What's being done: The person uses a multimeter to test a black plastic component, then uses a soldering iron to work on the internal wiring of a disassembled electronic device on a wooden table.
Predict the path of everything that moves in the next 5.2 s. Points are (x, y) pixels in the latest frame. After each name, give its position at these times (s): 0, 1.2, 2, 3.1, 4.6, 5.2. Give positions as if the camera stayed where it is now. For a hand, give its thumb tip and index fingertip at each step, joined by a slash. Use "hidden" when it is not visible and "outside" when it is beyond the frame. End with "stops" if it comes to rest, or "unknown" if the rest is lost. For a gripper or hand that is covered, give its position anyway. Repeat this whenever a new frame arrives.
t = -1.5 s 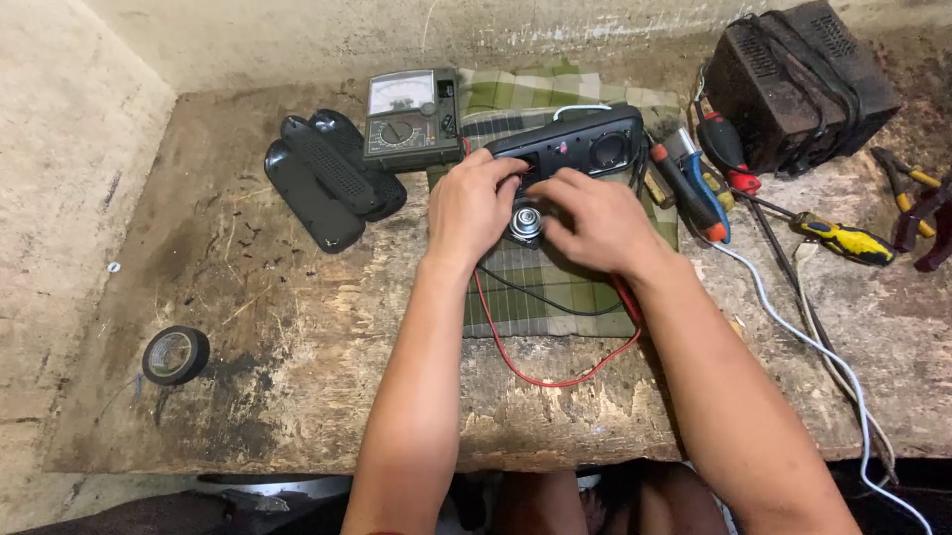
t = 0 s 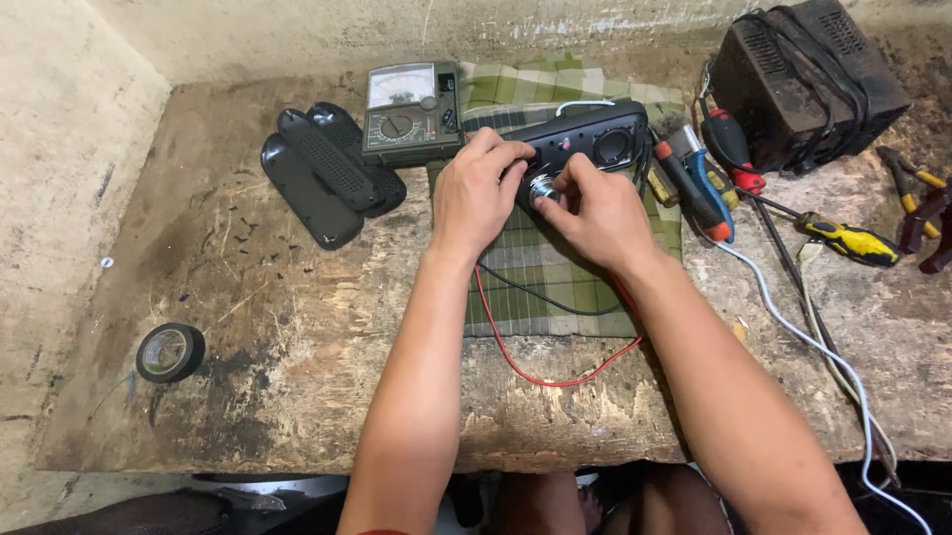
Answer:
small square speaker driver: (544, 190) (547, 202) (534, 183) (539, 188) (533, 185) (533, 213)
left hand: (522, 164)/(533, 155) (529, 164)/(523, 165) (518, 174)/(531, 171) (532, 172)/(534, 168) (516, 172)/(525, 164) (468, 136)/(467, 126)
right hand: (546, 207)/(562, 190) (546, 204)/(554, 188) (532, 202)/(545, 189) (536, 206)/(545, 179) (533, 203)/(551, 178) (543, 197)/(562, 192)

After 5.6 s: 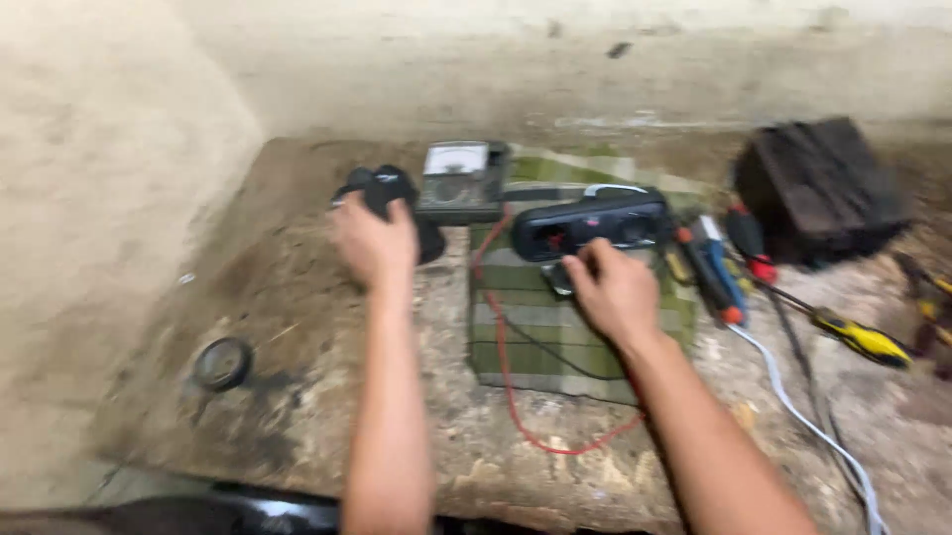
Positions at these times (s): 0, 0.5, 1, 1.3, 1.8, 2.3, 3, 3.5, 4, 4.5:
black perforated grille cover: (378, 202) (352, 192) (489, 197) (522, 211) (547, 226) (547, 238) (555, 238) (553, 237) (553, 244) (560, 246)
black and orange hand tool: (708, 272) (708, 272) (691, 245) (692, 240) (599, 249) (620, 238) (627, 225) (610, 252) (617, 246) (651, 231)
left hand: (393, 207)/(360, 199) (365, 207)/(343, 199) (492, 205)/(495, 186) (493, 190)/(543, 203) (533, 199)/(557, 229) (536, 206)/(555, 242) (545, 209)/(556, 236) (544, 216)/(554, 232) (546, 220)/(556, 241) (555, 223)/(563, 240)
right hand: (571, 261)/(584, 265) (574, 261)/(587, 266) (676, 265)/(701, 246) (687, 252)/(714, 245) (585, 263)/(585, 222) (602, 240)/(611, 210) (606, 228)/(621, 207) (594, 255)/(601, 233) (597, 249)/(612, 227) (631, 224)/(647, 210)

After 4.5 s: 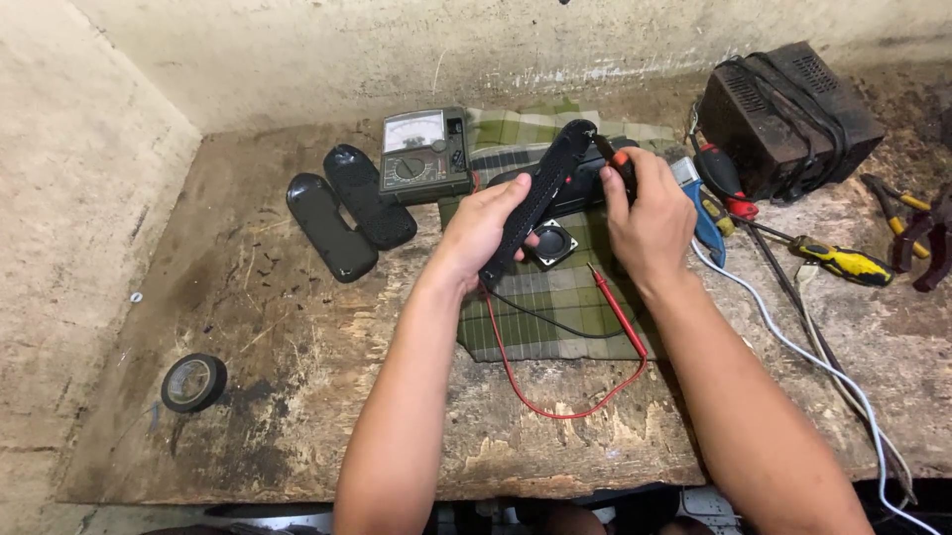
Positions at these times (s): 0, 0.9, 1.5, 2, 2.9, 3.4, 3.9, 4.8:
black perforated grille cover: (537, 202) (565, 192) (570, 202) (513, 177) (542, 198) (543, 200) (537, 188) (534, 187)
black and orange hand tool: (628, 174) (638, 169) (651, 176) (622, 180) (648, 208) (645, 217) (638, 223) (640, 226)
left hand: (530, 177)/(540, 194) (545, 197)/(565, 178) (552, 197)/(575, 186) (488, 155)/(520, 164) (528, 169)/(550, 192) (529, 170)/(548, 190) (520, 165)/(537, 186) (520, 168)/(535, 185)
right hand: (607, 170)/(621, 152) (631, 162)/(624, 164) (635, 148)/(630, 166) (610, 176)/(608, 152) (563, 197)/(560, 184) (558, 210)/(554, 198) (552, 216)/(547, 200) (561, 199)/(563, 184)

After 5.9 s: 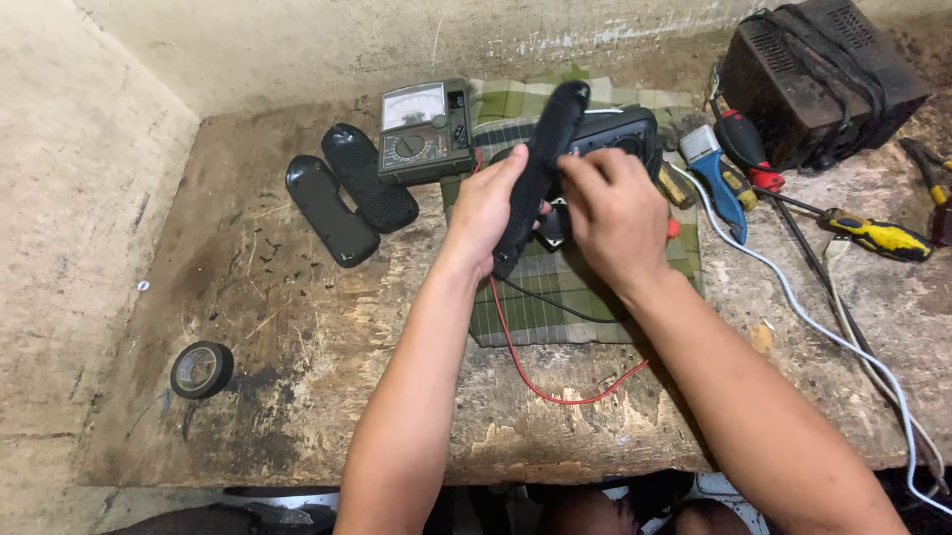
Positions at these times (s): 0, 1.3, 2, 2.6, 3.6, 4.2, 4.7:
black perforated grille cover: (538, 177) (549, 183) (529, 169) (514, 156) (534, 163) (531, 160) (507, 144)
black and orange hand tool: (646, 215) hidden (627, 223) (613, 232) (636, 211) (633, 215) (689, 194)
left hand: (527, 150)/(540, 168) (540, 153)/(553, 170) (521, 139)/(535, 159) (497, 130)/(518, 159) (523, 135)/(537, 153) (515, 137)/(527, 154) (477, 125)/(510, 139)
right hand: (571, 176)/(563, 164) (590, 169)/(581, 144) (555, 207)/(536, 184) (537, 218)/(522, 202) (540, 211)/(541, 195) (539, 211)/(542, 197) (606, 159)/(619, 135)

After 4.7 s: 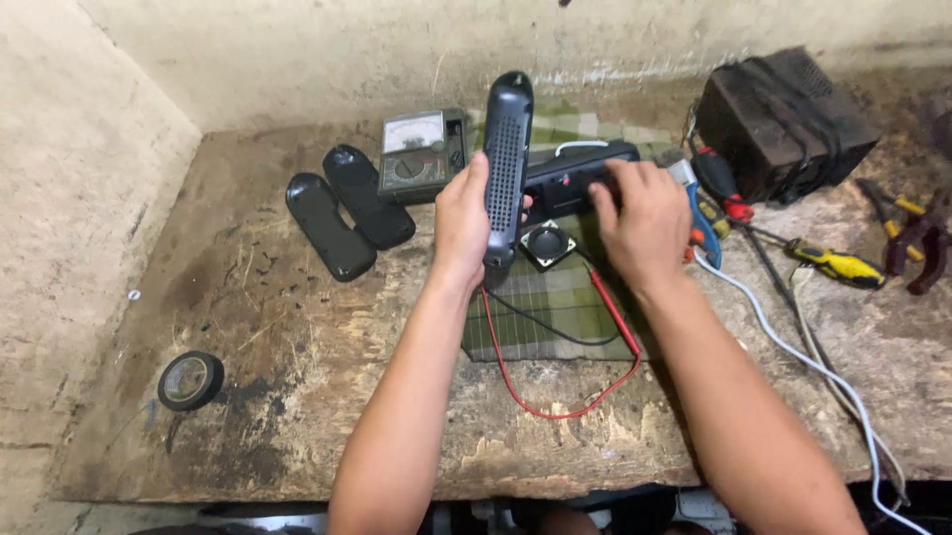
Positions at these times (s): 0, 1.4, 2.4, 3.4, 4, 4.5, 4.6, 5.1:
black perforated grille cover: (506, 171) (560, 156) (524, 160) (527, 182) (531, 181) (519, 174) (524, 169) (539, 163)
black and orange hand tool: (669, 223) (667, 239) (646, 213) (611, 162) (615, 186) (625, 193) (623, 196) (610, 191)
right hand: (595, 188)/(607, 168) (562, 197)/(568, 176) (635, 235)/(653, 211) (599, 189)/(607, 147) (598, 205)/(603, 164) (600, 199)/(614, 167) (597, 203)/(611, 166) (596, 205)/(607, 171)

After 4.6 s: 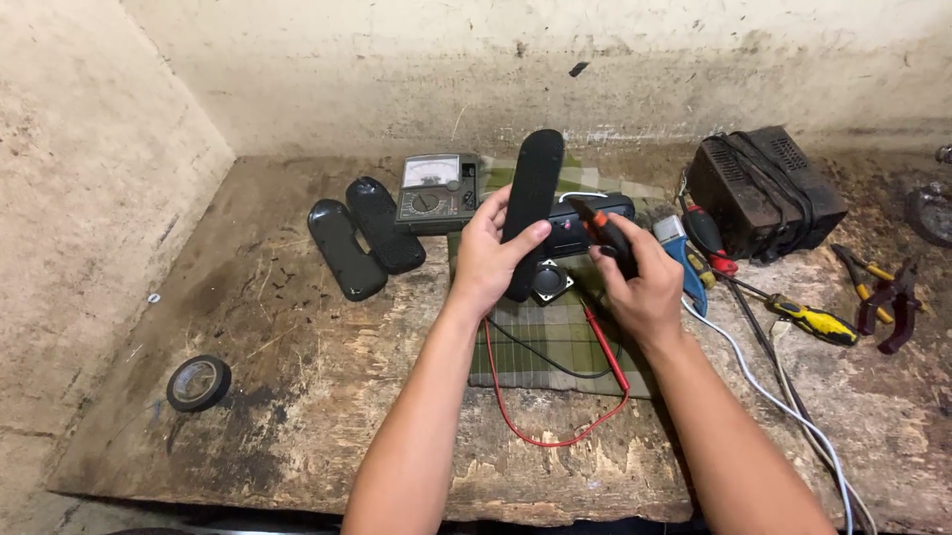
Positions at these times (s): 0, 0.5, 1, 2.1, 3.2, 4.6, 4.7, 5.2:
black perforated grille cover: (530, 213) (543, 209) (546, 212) (511, 224) (515, 222) (520, 239) stops
black and orange hand tool: (616, 244) (605, 238) (609, 242) (625, 244) (621, 238) (632, 262) stops
left hand: (549, 226)/(527, 186) (547, 233)/(532, 187) (543, 238)/(538, 196) (548, 229)/(503, 216) (546, 231)/(504, 214) (576, 265)/(513, 233) stops

